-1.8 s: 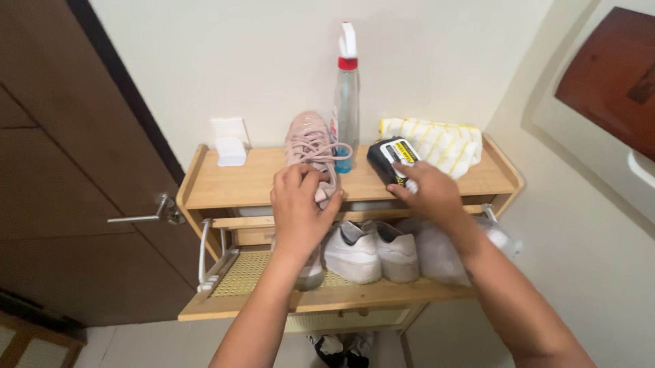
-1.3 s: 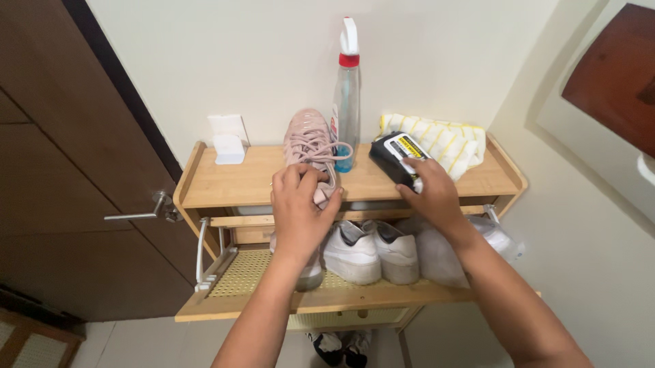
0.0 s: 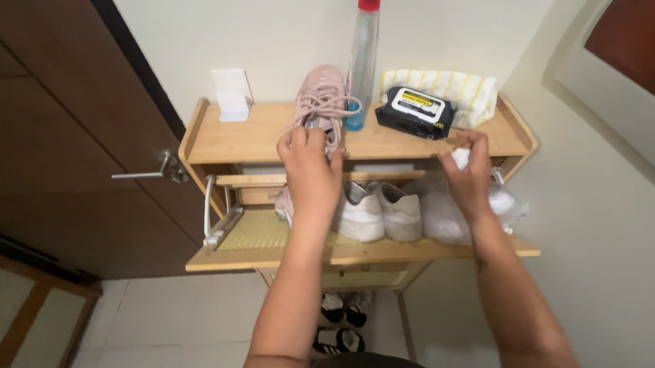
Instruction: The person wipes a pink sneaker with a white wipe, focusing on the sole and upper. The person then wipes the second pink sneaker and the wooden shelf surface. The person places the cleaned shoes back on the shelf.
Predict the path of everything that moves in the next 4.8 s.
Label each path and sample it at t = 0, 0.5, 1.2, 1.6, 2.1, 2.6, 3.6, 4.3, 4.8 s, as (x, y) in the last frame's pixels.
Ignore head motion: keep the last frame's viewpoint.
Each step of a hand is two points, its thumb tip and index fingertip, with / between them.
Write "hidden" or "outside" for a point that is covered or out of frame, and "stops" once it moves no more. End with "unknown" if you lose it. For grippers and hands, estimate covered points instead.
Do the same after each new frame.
pink sneaker: (320, 110) (308, 157) (487, 290) (478, 323) (473, 365) outside outside outside outside
white wipe: (461, 157) (431, 228) (481, 332) (475, 351) outside outside outside outside outside
left hand: (342, 152)/(325, 139) (301, 216)/(278, 219) (432, 334)/(409, 264) (439, 339)/(418, 287) outside/(419, 336) outside outside outside outside
right hand: (442, 153)/(461, 136) (440, 215)/(435, 195) (467, 333)/(478, 346) (464, 352)/(481, 351) outside outside outside outside outside

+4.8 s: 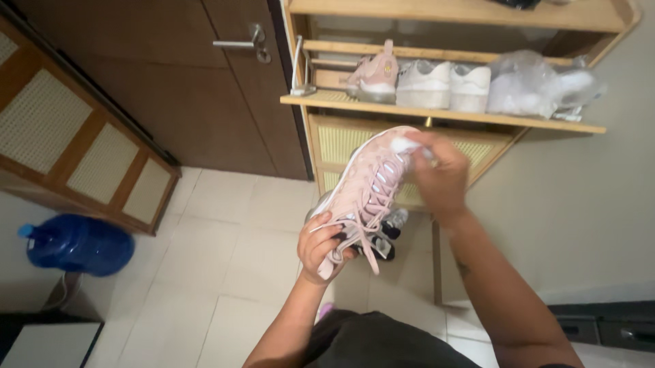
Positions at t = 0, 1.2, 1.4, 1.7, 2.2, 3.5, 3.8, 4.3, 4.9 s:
pink sneaker: (366, 194) (299, 131) (303, 117) (290, 96) (277, 111) (240, 131) (246, 122) (228, 121) (244, 132)
white wipe: (403, 145) (345, 139) hidden hidden hidden (280, 145) (324, 94) (288, 115) (284, 109)
left hand: (359, 251)/(335, 241) (257, 163)/(278, 147) (261, 160)/(272, 150) (296, 156)/(249, 134) (321, 126)/(249, 103) (295, 153)/(222, 165) (277, 146)/(285, 136) (270, 149)/(288, 138) (275, 156)/(264, 135)
right hand: (414, 153)/(407, 141) (360, 123)/(351, 118) (311, 148)/(329, 121) (298, 153)/(330, 107) (301, 175)/(332, 131) (294, 137)/(290, 139) (331, 97)/(335, 91) (302, 108)/(293, 108) (304, 107)/(292, 106)

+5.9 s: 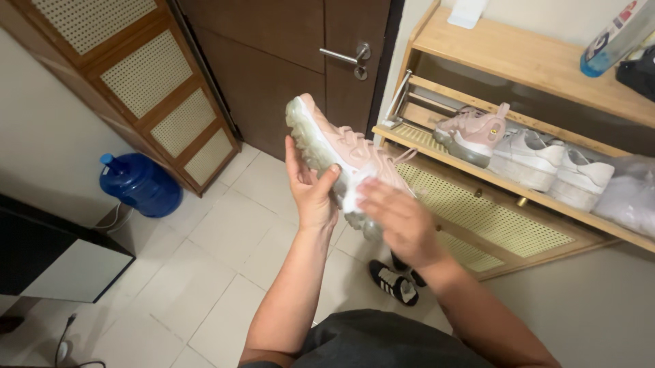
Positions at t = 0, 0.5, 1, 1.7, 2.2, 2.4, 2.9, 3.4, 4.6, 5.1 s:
pink sneaker: (346, 164) (325, 167) (336, 186) (396, 164) (498, 69) (502, 52) (480, 33) (477, 23) (482, 17) (482, 17)
pink sneaker: (471, 134) (471, 134) (471, 134) (471, 134) (471, 134) (471, 134) (471, 134) (471, 134) (489, 130) (483, 146)
white wipe: (354, 192) (391, 216) (416, 217) (454, 219) (514, 126) (515, 93) (474, 40) (448, 32) (550, 100) (574, 134)
left hand: (337, 168)/(292, 134) (295, 164)/(270, 145) (313, 192)/(290, 160) (368, 164)/(358, 144) (462, 56)/(472, 49) (469, 43)/(480, 45) (472, 7)/(479, 14) outside (489, 127)/(500, 95) (506, 131)/(502, 119)
right hand: (390, 218)/(365, 202) (399, 222)/(396, 208) (380, 228)/(386, 199) (412, 220)/(443, 201) (461, 121)/(535, 100) (467, 97)/(537, 74) (458, 53)/(502, 23) (441, 44)/(472, 12) (548, 109)/(554, 102) (581, 139)/(583, 136)

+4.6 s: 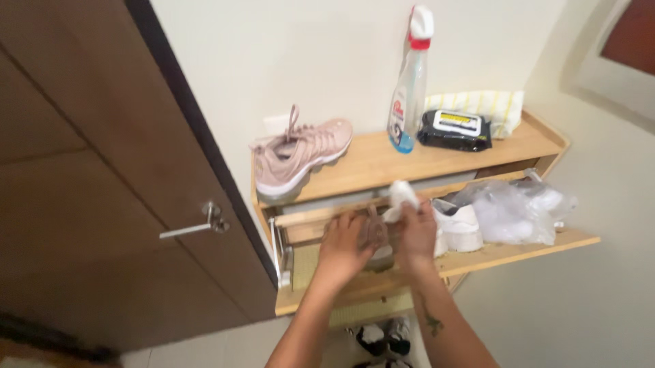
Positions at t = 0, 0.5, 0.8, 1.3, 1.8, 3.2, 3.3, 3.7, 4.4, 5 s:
pink sneaker: (374, 240) (375, 246) (376, 246) (372, 245) (377, 243) (493, 233) (491, 230) (471, 234) (483, 240) (488, 240)
white wipe: (401, 198) (434, 215) (384, 261) (384, 253) (407, 240) (559, 232) (555, 234) (554, 237) (553, 243) (533, 262)
left hand: (373, 249)/(364, 218) (386, 234)/(376, 223) (384, 227)/(393, 212) (378, 237)/(382, 220) (392, 240)/(380, 228) (540, 239)/(545, 206) (503, 257)/(500, 221) (455, 296)/(450, 261) (469, 300)/(446, 263) (474, 300)/(448, 271)
right hand: (405, 206)/(404, 199) (442, 218)/(441, 213) (391, 263)/(389, 255) (391, 254)/(391, 248) (415, 242)/(415, 235) (544, 243)/(558, 238) (543, 243)/(554, 237) (495, 265)/(500, 261) (540, 253)/(554, 243) (538, 258)/(541, 251)

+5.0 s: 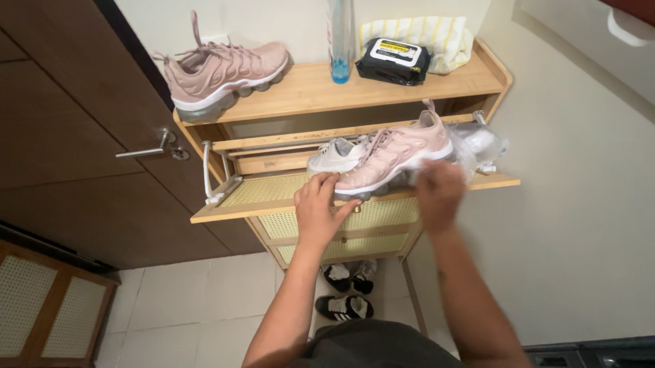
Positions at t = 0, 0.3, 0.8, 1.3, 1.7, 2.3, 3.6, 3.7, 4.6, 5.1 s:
white wipe: (418, 172) (419, 164) (405, 165) (391, 166) (339, 182) (334, 179) (351, 191) (352, 192) (388, 179) (437, 159)
left hand: (359, 203)/(338, 177) (349, 202)/(339, 190) (349, 199)/(338, 190) (345, 200)/(335, 188) (338, 201)/(329, 189) (342, 195)/(331, 180) (357, 201)/(349, 197) (358, 201)/(350, 197) (393, 206)/(372, 184) (391, 209)/(383, 187)
right hand: (423, 168)/(425, 161) (422, 165)/(426, 158) (419, 161)/(421, 160) (386, 176)/(388, 170) (341, 196)/(338, 185) (351, 196)/(346, 188) (390, 181)/(389, 178) (393, 182)/(390, 178) (392, 194)/(392, 181) (447, 161)/(443, 159)

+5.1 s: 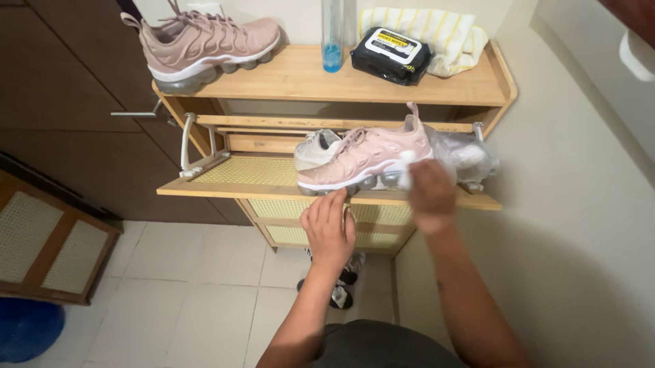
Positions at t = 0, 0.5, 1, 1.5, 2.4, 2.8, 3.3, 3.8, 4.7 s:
pink sneaker: (366, 157) (366, 158) (363, 158) (364, 164) (381, 155) (349, 163) (331, 169) (321, 171) (346, 166)
white wipe: (407, 167) (414, 157) (416, 153) (440, 163) (396, 214) (381, 223) (350, 227) (363, 192) (359, 231)
left hand: (349, 212)/(342, 189) (351, 209)/(345, 189) (351, 208)/(348, 187) (408, 166)/(408, 146) (385, 184)/(398, 164) (345, 203)/(344, 186) (344, 213)/(313, 189) (334, 201)/(318, 177) (327, 202)/(327, 170)
right hand: (417, 171)/(414, 168) (413, 170)/(411, 167) (418, 174)/(412, 168) (439, 177)/(439, 171) (394, 226)/(397, 221) (385, 227)/(391, 224) (352, 232)/(356, 227) (364, 191)/(365, 187) (367, 232)/(379, 217)

